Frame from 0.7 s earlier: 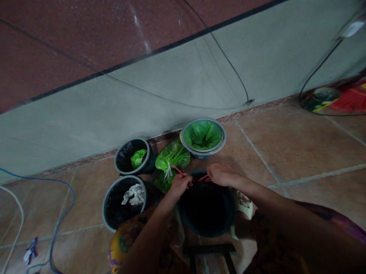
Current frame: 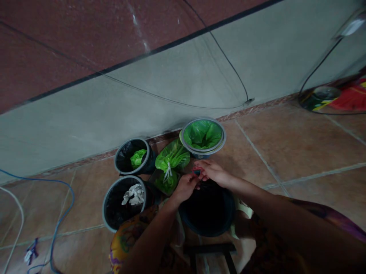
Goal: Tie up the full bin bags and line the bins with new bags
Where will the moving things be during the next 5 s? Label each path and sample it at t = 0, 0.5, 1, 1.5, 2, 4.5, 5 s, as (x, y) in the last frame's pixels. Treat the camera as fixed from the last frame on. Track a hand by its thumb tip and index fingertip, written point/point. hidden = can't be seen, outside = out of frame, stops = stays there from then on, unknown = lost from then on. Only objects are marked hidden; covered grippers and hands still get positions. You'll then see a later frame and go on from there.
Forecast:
black bin bag with red drawstring: (205, 202) (205, 203) (205, 202) (206, 202) (206, 202) (160, 142) (160, 142)
left hand: (201, 178)/(203, 182) (198, 180)/(196, 180) (193, 180)/(197, 180) (197, 179)/(199, 180) (192, 187)/(194, 188) (143, 159)/(139, 156) (123, 164)/(124, 160)
right hand: (198, 165)/(193, 168) (198, 181)/(200, 184) (202, 179)/(198, 180) (201, 180)/(200, 185) (209, 182)/(206, 184) unknown

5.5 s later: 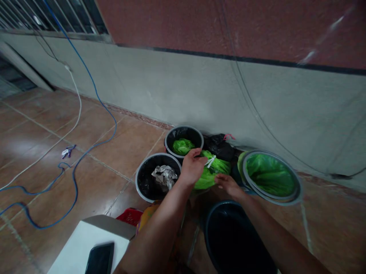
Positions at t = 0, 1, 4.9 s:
empty green bin bag: (210, 186) (264, 193) (239, 234)
left hand: (207, 157)/(204, 149) (242, 209)/(231, 167) (202, 204)/(203, 210)

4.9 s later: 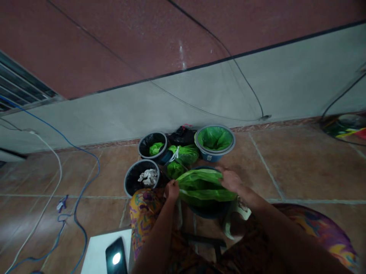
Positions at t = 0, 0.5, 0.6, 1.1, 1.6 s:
left hand: (176, 182)/(178, 186) (186, 186)/(186, 190) (187, 183)/(186, 181) (193, 177)/(194, 176) (186, 172)/(188, 173)
right hand: (217, 179)/(212, 169) (208, 174)/(206, 171) (208, 174)/(207, 175) (209, 175)/(207, 175) (212, 168)/(212, 171)

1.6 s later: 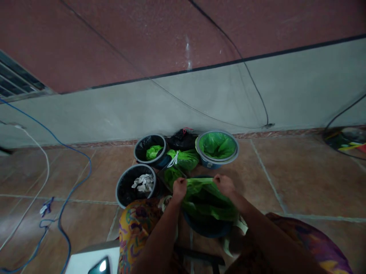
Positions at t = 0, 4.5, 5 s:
empty green bin bag: (206, 199) (207, 207) (206, 207)
left hand: (185, 181)/(187, 182) (190, 244)/(193, 239) unknown

